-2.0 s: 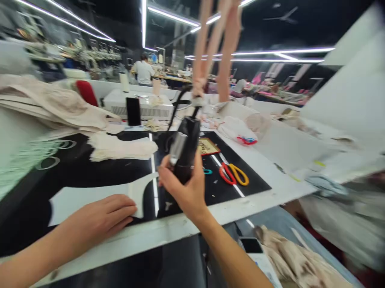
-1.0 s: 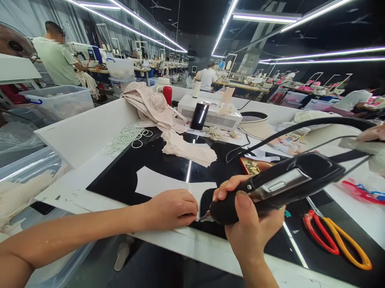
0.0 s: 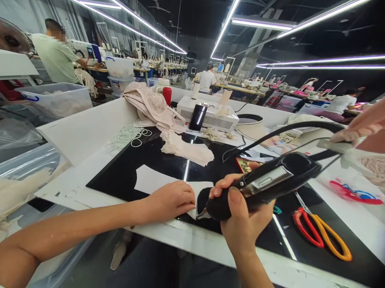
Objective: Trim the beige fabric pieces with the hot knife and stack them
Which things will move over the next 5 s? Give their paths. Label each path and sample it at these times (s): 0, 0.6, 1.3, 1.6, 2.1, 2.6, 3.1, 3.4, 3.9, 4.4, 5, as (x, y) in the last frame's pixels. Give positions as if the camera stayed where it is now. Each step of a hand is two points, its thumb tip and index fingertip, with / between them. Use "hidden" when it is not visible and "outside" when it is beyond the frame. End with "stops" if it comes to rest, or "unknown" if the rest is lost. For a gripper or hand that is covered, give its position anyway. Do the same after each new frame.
black hot knife: (263, 186) (265, 185) (265, 185) (265, 185) (263, 184) (265, 184) (260, 182) (263, 183) (263, 183) (261, 185) (290, 167)
curved pale beige fabric piece: (168, 185) (168, 185) (168, 186) (169, 186) (167, 186) (167, 185) (167, 185) (167, 185) (167, 186) (167, 185) (165, 194)
left hand: (195, 208)/(194, 210) (197, 211)/(197, 213) (192, 218)/(197, 221) (192, 218)/(196, 222) (191, 218)/(195, 222) (191, 219)/(195, 222) (191, 219)/(195, 222) (191, 218)/(195, 221) (191, 219)/(195, 222) (189, 218)/(198, 214) (192, 210)/(198, 208)
right hand: (227, 182)/(251, 164) (228, 183)/(250, 168) (229, 184)/(250, 167) (229, 183)/(252, 168) (229, 182)/(251, 166) (227, 182)/(252, 167) (225, 180)/(248, 165) (228, 181)/(251, 165) (227, 181)/(251, 165) (225, 182)/(250, 167) (257, 161)/(277, 161)

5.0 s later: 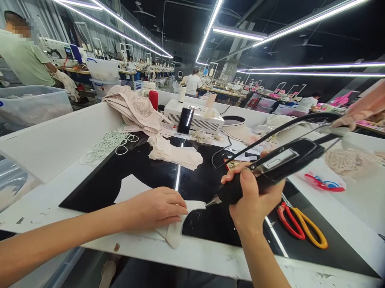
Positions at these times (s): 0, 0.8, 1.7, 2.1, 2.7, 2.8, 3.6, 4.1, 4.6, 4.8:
black hot knife: (271, 170) (260, 168) (258, 167) (257, 167) (258, 167) (260, 167) (260, 171) (261, 172) (268, 179) (268, 179)
curved pale beige fabric piece: (153, 205) (150, 203) (149, 203) (148, 203) (149, 203) (149, 203) (149, 202) (149, 196) (153, 198) (152, 198)
left hand: (182, 220)/(188, 217) (191, 210)/(198, 205) (190, 210)/(197, 205) (188, 209)/(195, 206) (190, 209)/(196, 206) (190, 208)/(196, 206) (190, 208)/(196, 206) (185, 201)/(198, 205) (183, 206)/(193, 209) (182, 207)/(191, 209)
right hand: (241, 166)/(259, 164) (232, 164)/(249, 162) (229, 165)/(245, 163) (230, 165)/(246, 162) (230, 164)/(246, 162) (230, 165)/(247, 162) (230, 170)/(245, 169) (229, 172)/(246, 169) (235, 176)/(254, 171) (235, 176)/(253, 174)

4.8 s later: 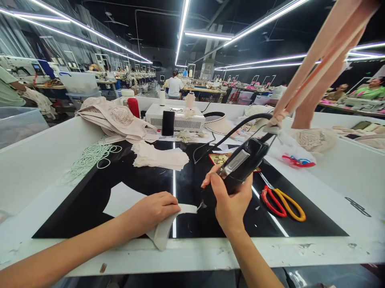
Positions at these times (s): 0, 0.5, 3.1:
black hot knife: (237, 170) (224, 162) (229, 152)
curved pale beige fabric piece: (140, 208) (139, 208) (154, 203)
left hand: (172, 211)/(181, 211) (174, 212)/(181, 211) (174, 198)/(193, 207)
right hand: (210, 171)/(225, 167) (200, 164)/(215, 160) (208, 161)/(222, 155)

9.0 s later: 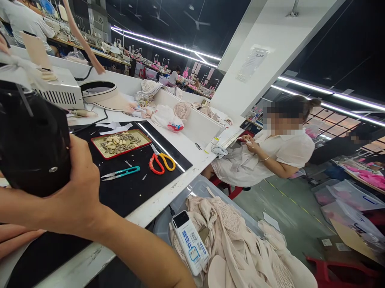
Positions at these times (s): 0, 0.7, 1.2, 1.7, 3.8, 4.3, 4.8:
black hot knife: hidden (68, 152) (65, 158) (67, 157) hidden hidden (84, 151)

